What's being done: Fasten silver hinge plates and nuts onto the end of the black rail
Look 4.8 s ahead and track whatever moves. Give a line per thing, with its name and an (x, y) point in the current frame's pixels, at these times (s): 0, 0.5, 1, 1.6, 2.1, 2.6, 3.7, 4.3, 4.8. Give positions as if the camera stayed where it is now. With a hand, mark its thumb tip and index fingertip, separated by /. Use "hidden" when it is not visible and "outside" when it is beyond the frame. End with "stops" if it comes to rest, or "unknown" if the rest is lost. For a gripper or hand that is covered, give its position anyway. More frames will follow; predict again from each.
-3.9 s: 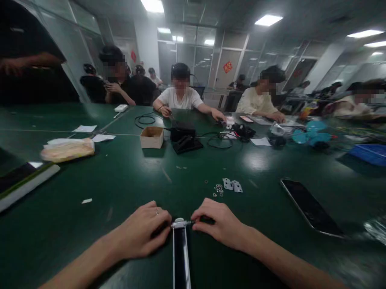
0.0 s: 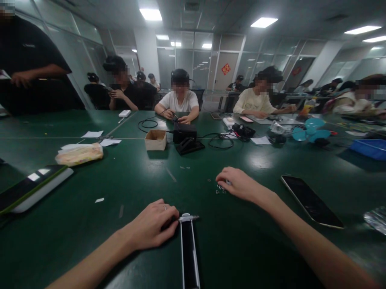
small silver washer: hidden hidden (221, 188) (203, 217) (199, 218) (197, 218) stops
right hand: (219, 181)/(217, 183) (220, 187)/(219, 188) (220, 192)/(224, 194) (206, 219)/(206, 220) (203, 220)/(201, 219) (201, 221)/(199, 218) (201, 221)/(198, 218) (200, 220)/(197, 219) (198, 220)/(195, 218)

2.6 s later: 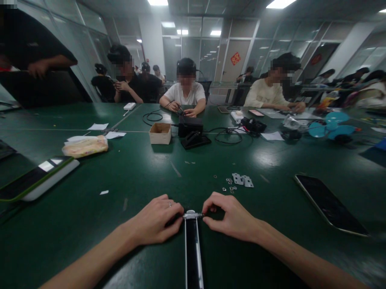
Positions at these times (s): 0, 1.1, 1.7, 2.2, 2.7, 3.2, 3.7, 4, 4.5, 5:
small silver washer: hidden hidden hidden hidden hidden hidden (229, 180) (211, 194) (193, 216) (193, 215)
left hand: (180, 218)/(182, 220) (181, 219)/(183, 221) (181, 219)/(183, 220) (181, 219)/(183, 222) (181, 217)/(181, 221) (181, 211)/(184, 213) (178, 215)/(183, 210) (180, 210)/(184, 204) (188, 217)/(193, 218) (188, 218)/(194, 217)
right hand: (207, 218)/(204, 215) (207, 219)/(204, 215) (206, 218)/(203, 216) (203, 217)/(201, 215) (221, 188)/(219, 185) (232, 179)/(228, 179) (232, 179)/(230, 181) (216, 191)/(212, 194) (200, 217)/(191, 219) (199, 217)/(192, 216)

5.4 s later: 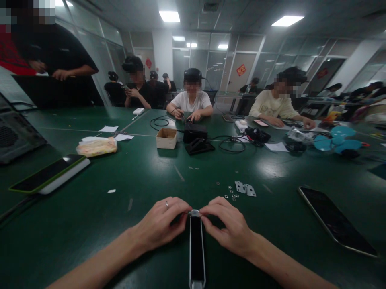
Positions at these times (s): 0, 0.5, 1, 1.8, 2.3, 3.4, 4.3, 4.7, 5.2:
small silver washer: (200, 215) (210, 215) (206, 215) stops
left hand: (184, 213)/(191, 212) (177, 215)/(183, 214) (181, 217)/(186, 215) (184, 214)/(188, 216) (182, 212)/(185, 212) (183, 217)/(186, 213) (185, 217)/(186, 215) (185, 214)/(185, 215) (185, 211)/(184, 219)
right hand: (206, 216)/(199, 214) (218, 216)/(212, 219) (210, 218)/(205, 218) stops

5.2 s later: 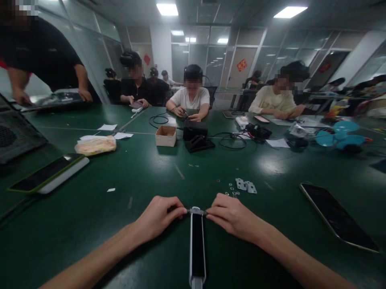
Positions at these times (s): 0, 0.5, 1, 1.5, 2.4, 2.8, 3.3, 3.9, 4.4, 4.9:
left hand: (185, 209)/(184, 217) (188, 211)/(191, 215) (183, 218)/(188, 209) (195, 223)/(199, 216) (180, 213)/(184, 211) (185, 214)/(190, 211) stops
right hand: (209, 216)/(206, 217) (208, 217)/(205, 216) (212, 211)/(208, 209) (200, 220)/(200, 219) (213, 218)/(211, 216) (209, 216)/(208, 217) (209, 216)/(207, 218) (213, 210)/(215, 211) (237, 186)/(235, 185) (232, 188)/(233, 189)

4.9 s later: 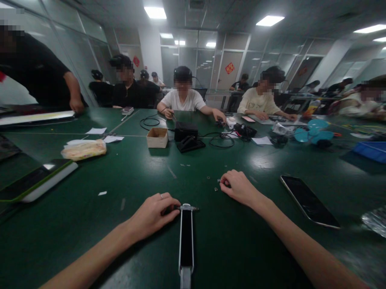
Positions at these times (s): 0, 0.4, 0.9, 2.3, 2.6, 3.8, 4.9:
small silver nut: hidden hidden (219, 189) (193, 204) (188, 209) (187, 212) (198, 209)
left hand: (176, 211)/(180, 208) (176, 211)/(180, 206) (176, 211)/(181, 205) (187, 219)/(187, 208) (188, 219)/(188, 215) (184, 216)/(187, 213) (173, 210)/(176, 208)
right hand: (221, 184)/(221, 185) (222, 185)/(222, 186) (219, 188)/(222, 190) (194, 199)/(204, 202) (187, 211)/(200, 214) (188, 214)/(200, 210) (201, 212)/(200, 212)

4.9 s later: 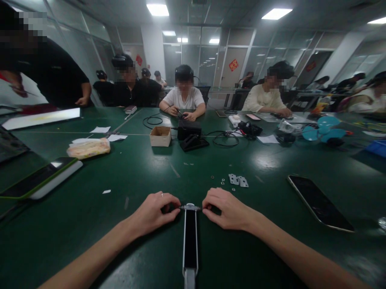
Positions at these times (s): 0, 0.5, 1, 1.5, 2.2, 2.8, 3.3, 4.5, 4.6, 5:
black rail with silver frame: (191, 239) (191, 238) (192, 234) (192, 231) (192, 227) (191, 228) (191, 228) (191, 228) (191, 228) (192, 231)
small silver nut: hidden hidden hidden hidden (227, 191) (227, 197) (192, 220) (204, 195) (204, 198) (201, 206)
left hand: (177, 210)/(180, 208) (181, 209)/(183, 208) (182, 206)/(182, 206) (180, 207)/(183, 207) (179, 209)/(182, 204) (179, 211)/(183, 200) (189, 222)/(192, 224) (168, 203)/(173, 202) (170, 206)/(175, 205) (174, 209)/(180, 207)
right hand: (205, 213)/(205, 213) (204, 211)/(204, 214) (205, 208)/(204, 211) (226, 180)/(223, 182) (229, 193)/(229, 195) (230, 198)/(229, 199) (196, 220)/(192, 226) (209, 200)/(204, 199) (209, 202)/(205, 201) (206, 208)/(203, 208)

